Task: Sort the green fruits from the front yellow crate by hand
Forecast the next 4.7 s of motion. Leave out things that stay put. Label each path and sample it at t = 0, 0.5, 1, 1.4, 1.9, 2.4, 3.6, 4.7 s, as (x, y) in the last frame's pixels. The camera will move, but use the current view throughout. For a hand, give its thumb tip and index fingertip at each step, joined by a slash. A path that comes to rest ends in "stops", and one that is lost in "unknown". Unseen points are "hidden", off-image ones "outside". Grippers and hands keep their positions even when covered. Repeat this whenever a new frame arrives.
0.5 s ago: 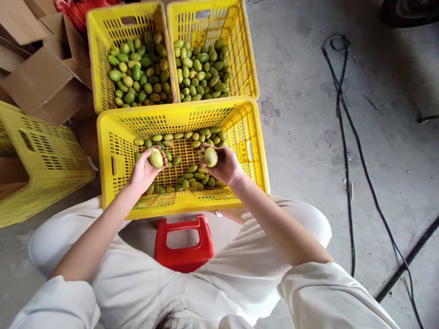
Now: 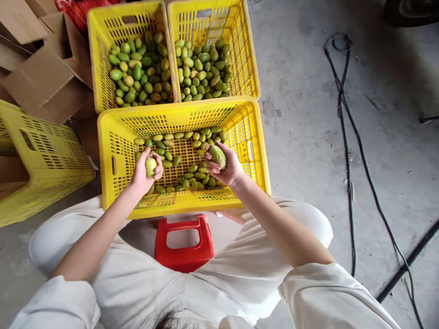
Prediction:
yellow-green mango: (151, 166) (154, 167) (157, 161) (153, 166) (162, 160) (159, 160) (158, 162) (153, 158)
green mango: (217, 157) (216, 163) (205, 155) (214, 164) (208, 152) (211, 153) (211, 150) (207, 159)
left hand: (156, 143)/(156, 160) (167, 153)/(158, 160) (154, 148)/(159, 152) (166, 157)/(156, 156) (163, 153)/(161, 153) (162, 154)/(162, 152) (168, 159)/(157, 154) (163, 151)/(160, 156)
right hand: (210, 140)/(208, 147) (203, 144)/(209, 153) (205, 146)/(205, 144) (201, 150)/(208, 153) (208, 147)/(212, 142) (213, 138)/(208, 142) (204, 147)/(206, 143) (202, 142)/(194, 150)

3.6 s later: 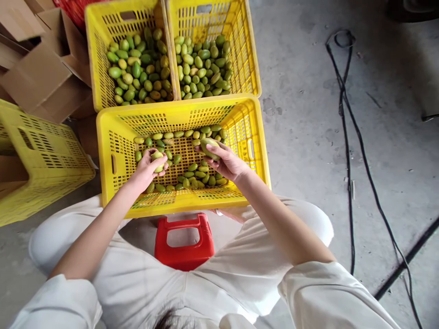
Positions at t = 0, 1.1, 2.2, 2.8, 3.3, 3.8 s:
yellow-green mango: (158, 161) (152, 157) hidden (182, 158) hidden hidden
green mango: (211, 149) (207, 157) (174, 141) hidden hidden hidden
left hand: (168, 158)/(157, 153) (163, 150)/(160, 154) (162, 193)/(168, 188) (187, 142)/(189, 148) (162, 130)/(165, 130) unknown
right hand: (204, 145)/(206, 141) (202, 140)/(193, 149) (176, 127)/(172, 132) (196, 195)/(193, 189) (198, 186)/(197, 187) (223, 171)/(222, 165)

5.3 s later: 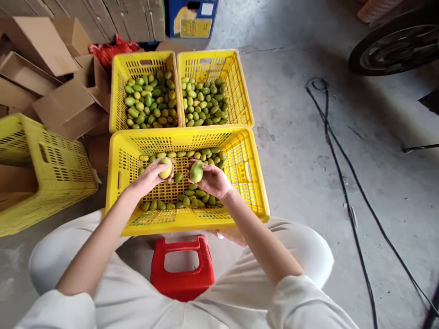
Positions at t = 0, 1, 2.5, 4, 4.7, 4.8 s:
yellow-green mango: (165, 168) (169, 186) (169, 183) (167, 174) (170, 175) (163, 179)
green mango: (196, 172) (209, 182) (204, 185) (207, 173) (210, 172) (216, 173)
left hand: (174, 169)/(171, 166) (183, 185)/(177, 178) (175, 175)/(176, 173) (169, 168)/(171, 166) (173, 175)/(170, 168) (176, 180)/(168, 172)
right hand: (198, 167)/(196, 164) (202, 180)/(201, 173) (203, 172)/(199, 176) (211, 169)/(206, 162) (211, 168)/(203, 161) (210, 172)/(205, 163)

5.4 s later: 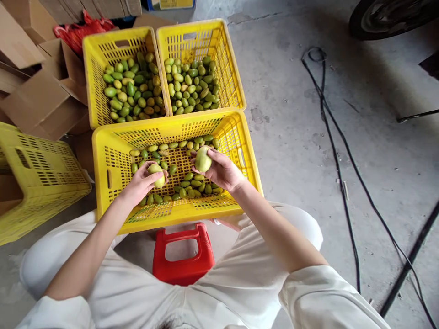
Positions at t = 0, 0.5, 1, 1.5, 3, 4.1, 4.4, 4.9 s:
green mango: (203, 159) (203, 167) (205, 171) (206, 168) (202, 169) (201, 173) stops
left hand: (163, 173)/(156, 166) (157, 166)/(160, 160) (159, 165)/(158, 169) (164, 175)/(155, 169) (162, 171)/(164, 166) (168, 178)/(163, 169) (158, 166)/(160, 164) (163, 173)/(157, 165)
right hand: (204, 151)/(203, 149) (202, 151)/(198, 153) (196, 156)/(197, 161) (195, 164)/(199, 158) (199, 153)/(195, 159) (191, 169)/(190, 162) (195, 155)/(190, 162) (192, 163)/(190, 165)

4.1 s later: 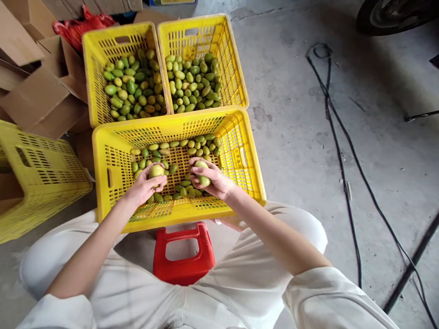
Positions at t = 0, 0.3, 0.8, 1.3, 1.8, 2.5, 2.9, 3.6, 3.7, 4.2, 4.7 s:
green mango: (202, 174) (201, 174) (201, 177) (203, 167) (197, 163) (204, 167) (202, 174) (204, 172) (204, 168) (204, 180) (203, 171)
left hand: (169, 178)/(163, 169) (158, 166)/(161, 163) (163, 173)/(158, 165) (161, 172)/(153, 168) (161, 170)/(161, 162) (159, 164)/(157, 163) (159, 166)/(161, 160) (162, 168)/(160, 166) (157, 163)/(160, 162) (161, 169)/(157, 165) (163, 174)/(158, 168)
right hand: (192, 169)/(191, 162) (196, 155)/(190, 162) (193, 163)/(191, 165) (195, 161)/(196, 157) (200, 157)/(196, 152) (199, 155)/(197, 156) (197, 159)/(195, 162) (195, 160)/(197, 161) (197, 156)/(197, 158) (191, 167)/(197, 166) (193, 167)/(195, 160)

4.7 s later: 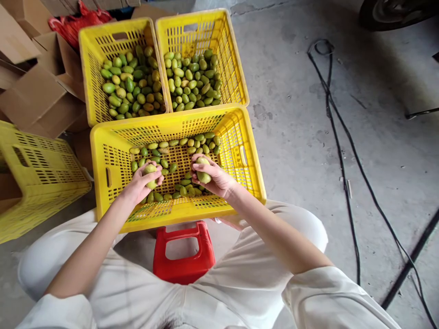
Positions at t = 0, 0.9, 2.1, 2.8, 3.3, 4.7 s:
green mango: (203, 170) (204, 172) (207, 163) (207, 165) (211, 167) (210, 168)
left hand: (163, 174)/(157, 167) (157, 167)/(154, 163) (160, 171)/(153, 166) (161, 172)/(152, 166) (160, 168)/(155, 163) (164, 174)/(158, 168)
right hand: (193, 166)/(195, 159) (195, 160)/(197, 159) (196, 161)/(200, 156) (198, 162)/(200, 156) (202, 155)/(205, 153) (203, 153)/(206, 152)

